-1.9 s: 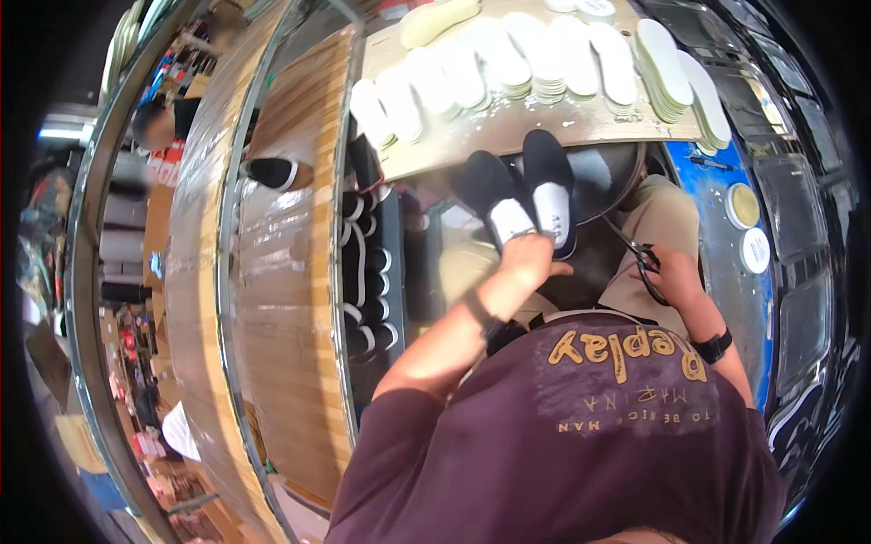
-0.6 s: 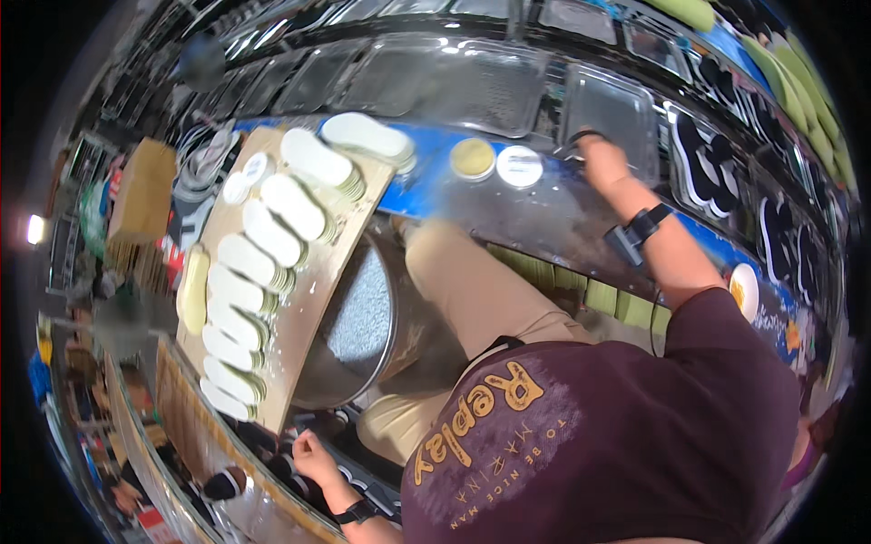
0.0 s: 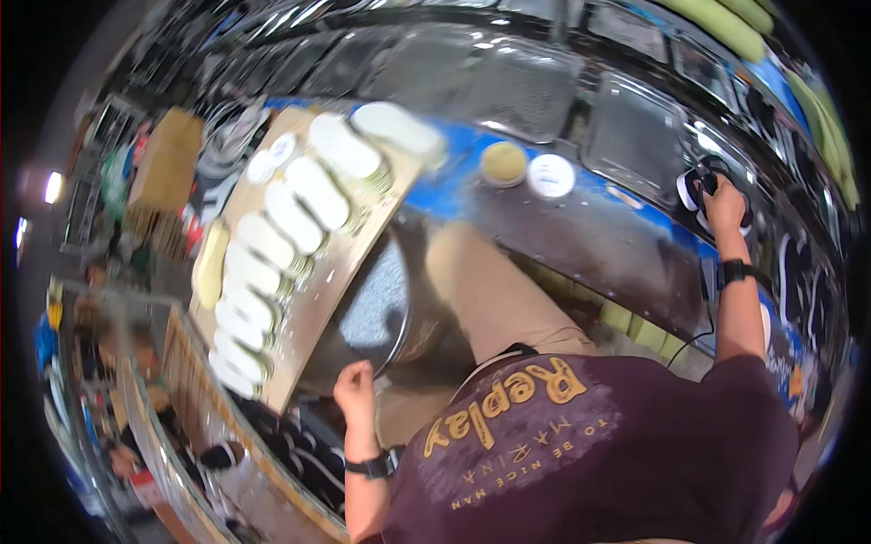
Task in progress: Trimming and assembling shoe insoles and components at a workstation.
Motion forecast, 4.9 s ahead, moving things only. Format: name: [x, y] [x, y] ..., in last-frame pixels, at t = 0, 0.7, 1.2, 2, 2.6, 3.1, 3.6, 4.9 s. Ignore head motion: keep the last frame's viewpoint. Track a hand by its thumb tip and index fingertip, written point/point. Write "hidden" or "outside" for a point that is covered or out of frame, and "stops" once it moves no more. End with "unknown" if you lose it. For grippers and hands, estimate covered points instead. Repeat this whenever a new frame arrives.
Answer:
black scissors: [702, 182] [380, 391] [414, 348] [355, 344] [455, 270] [619, 256] hidden hidden
pair of black slip-on shoes: [714, 193] [327, 367] [355, 325] [362, 383] [345, 388] [353, 334] [364, 330] [364, 330]
white insole: hidden hidden hidden hidden hidden [283, 227] [289, 213] [349, 401]
white insole: [317, 192] [317, 192] [317, 192] [317, 192] [317, 192] [317, 192] [323, 193] [357, 381]
left hand: [367, 366]/[367, 365] [352, 390]/[353, 379] [368, 319]/[374, 337] [360, 391]/[368, 382] [354, 397]/[362, 390] [356, 343]/[354, 348] [319, 255]/[315, 251] [399, 420]/[393, 422]
right hand: [702, 191]/[712, 182] [399, 380]/[385, 369] [430, 334]/[420, 325] [370, 363]/[381, 331] [455, 283]/[470, 262] [626, 255]/[629, 240] [365, 228]/[360, 219] [404, 384]/[382, 381]

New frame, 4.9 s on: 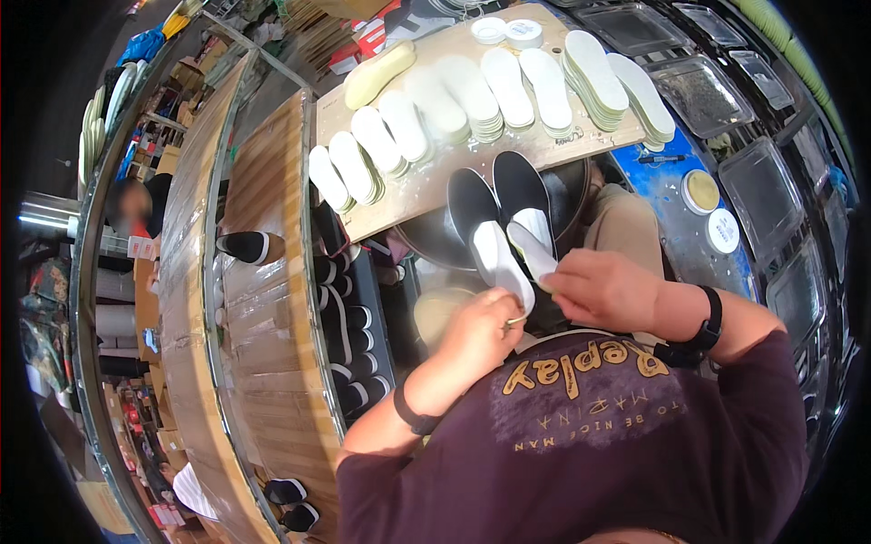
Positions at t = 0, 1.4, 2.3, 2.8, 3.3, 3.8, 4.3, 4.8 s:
pair of black slip-on shoes: [501, 220] [497, 218] [498, 220] [502, 219] [457, 246] [238, 171] stops
white insole: [501, 268] [482, 239] [481, 238] [481, 235] hidden hidden hidden hidden
white insole: [533, 254] [516, 253] [531, 258] [531, 238] [464, 271] hidden hidden hidden
left hand: [515, 319]/[511, 316] [500, 243]/[499, 246] [513, 240]/[497, 254] [520, 229]/[496, 244] [451, 259]/[445, 269] [287, 172]/[290, 167] [487, 286]/[491, 262] [478, 286]/[482, 259]
right hand: [569, 288]/[555, 272] [544, 290]/[532, 274] [547, 290]/[544, 285] [541, 264]/[554, 258] [613, 246]/[607, 238] [642, 270]/[640, 266] [688, 257]/[687, 254] [785, 391]/[796, 384]

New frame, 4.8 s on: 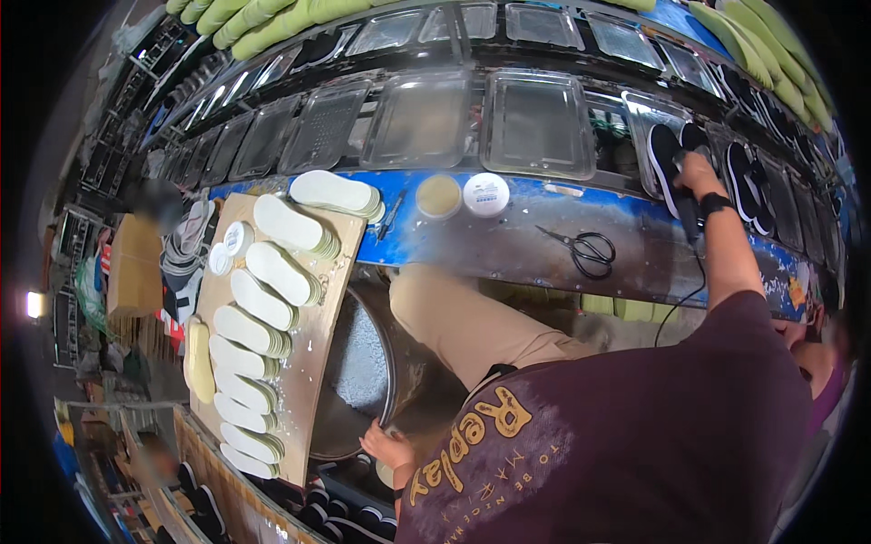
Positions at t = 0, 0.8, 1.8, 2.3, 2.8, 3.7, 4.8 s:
black scissors: [582, 249] hidden [581, 239] [446, 285] [348, 416] [547, 248] hidden
pair of black slip-on shoes: [680, 163] [347, 306] [348, 403] [334, 452] [358, 456] [343, 388] [357, 383]
white insole: [287, 226] [287, 226] [287, 226] [287, 226] [287, 226] [287, 226] [268, 232]
left hand: [396, 435]/[376, 420] [390, 434]/[379, 425] [356, 405]/[362, 413] [352, 442]/[354, 433] [353, 453]/[364, 439] [355, 393]/[354, 393] [282, 246]/[279, 249]
right hand: [680, 185]/[681, 166] [456, 273]/[448, 246] [593, 240]/[583, 218] [458, 303]/[447, 279] [362, 437]/[358, 403] [564, 255]/[559, 239] [368, 200]/[366, 199]

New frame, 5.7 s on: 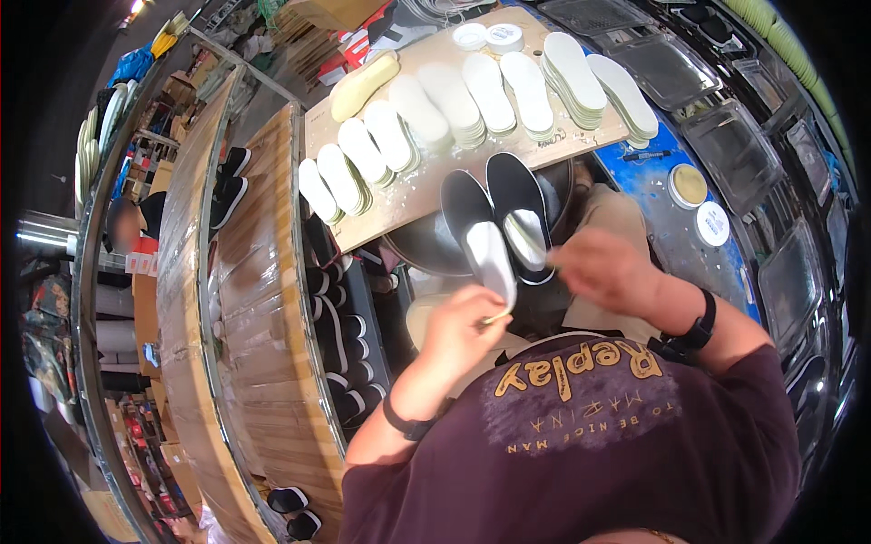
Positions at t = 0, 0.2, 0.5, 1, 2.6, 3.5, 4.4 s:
pair of black slip-on shoes: [498, 220] [498, 220] [498, 220] [498, 220] [497, 222] [223, 240] [229, 234]
white insole: [491, 265] [485, 261] [483, 259] [478, 255] [480, 242] hidden hidden
left hand: [499, 315]/[495, 309] [504, 306]/[500, 301] [498, 295]/[490, 295] [500, 302]/[486, 296] [507, 259]/[486, 269] [257, 238]/[252, 231] [473, 288]/[472, 262]
right hand: [576, 274]/[563, 259] [550, 305]/[544, 298] [539, 271]/[539, 265] [542, 264]/[545, 264] [540, 264]/[541, 263] [621, 262]/[618, 258] [795, 348]/[806, 342]

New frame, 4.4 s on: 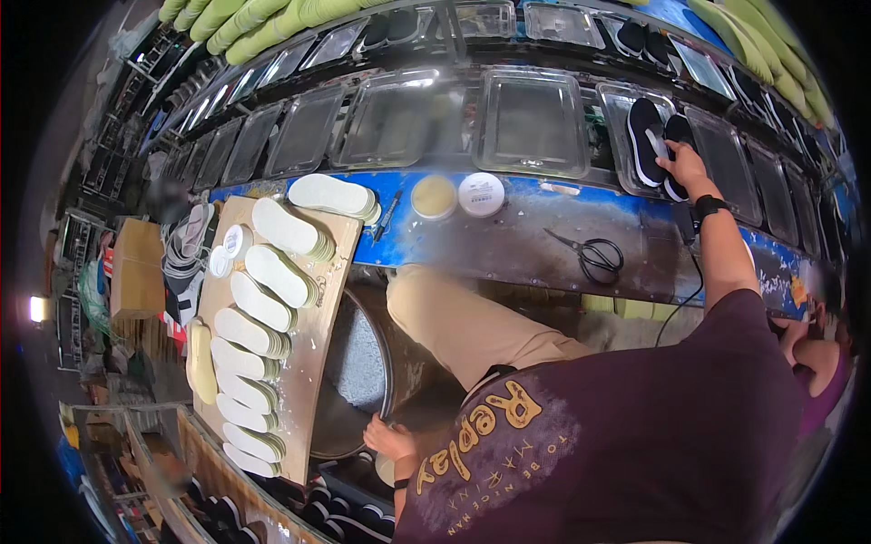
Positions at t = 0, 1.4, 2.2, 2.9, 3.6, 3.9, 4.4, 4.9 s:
black scissors: [591, 253] hidden [427, 324] [398, 404] [408, 407] [405, 402] [394, 408] [394, 375]
pair of black slip-on shoes: [663, 147] [333, 421] [325, 456] [326, 493] [321, 507] [326, 490] [329, 501] outside
left hand: [398, 429]/[377, 416] [359, 428]/[367, 430] [356, 455]/[345, 448] [368, 486]/[361, 484] [346, 482]/[344, 470] [353, 466]/[351, 455] [346, 472]/[352, 462] outside
right hand: [662, 158]/[665, 139] [429, 322]/[426, 317] [450, 342]/[440, 311] [415, 416]/[414, 382] [423, 421]/[419, 390] [425, 417]/[416, 386] [418, 420]/[411, 389] [414, 375]/[409, 350]

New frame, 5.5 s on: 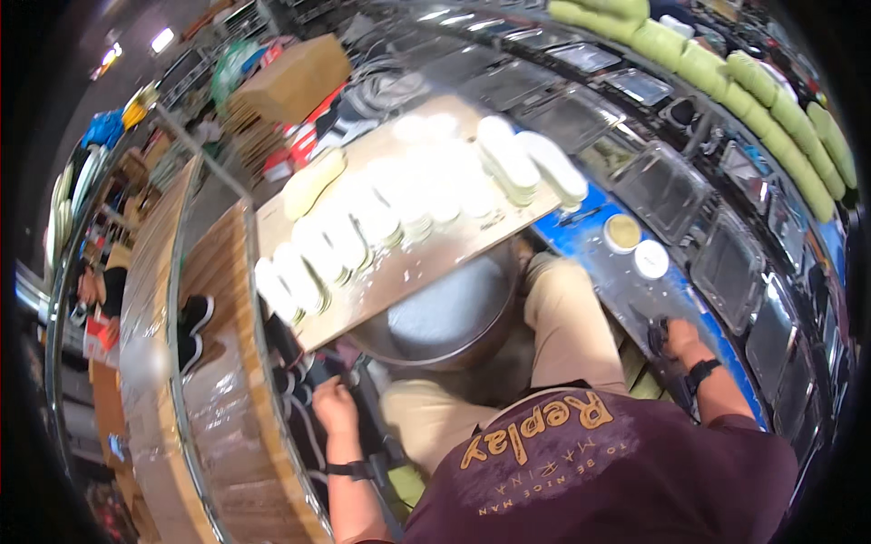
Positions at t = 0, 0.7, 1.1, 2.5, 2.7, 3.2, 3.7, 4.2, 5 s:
bundle of green insoles: hidden [659, 41] [630, 24] [407, 350] [411, 349] [411, 343] [429, 366] [434, 359] [402, 334]
left hand: [338, 391]/[335, 383] [438, 336]/[433, 341] [439, 343]/[435, 350] [429, 390]/[376, 352] [437, 382]/[384, 354] [429, 382]/[378, 352] [425, 413]/[387, 361] [421, 395]/[414, 330] [435, 361]/[387, 342]
right hand: [665, 347]/[669, 333] [657, 83]/[662, 68] [614, 9]/outside [448, 330]/[441, 322] [423, 365]/[426, 352] [423, 367]/[429, 365] [493, 185]/[496, 183] [461, 332]/[436, 315] [446, 370]/[440, 307]

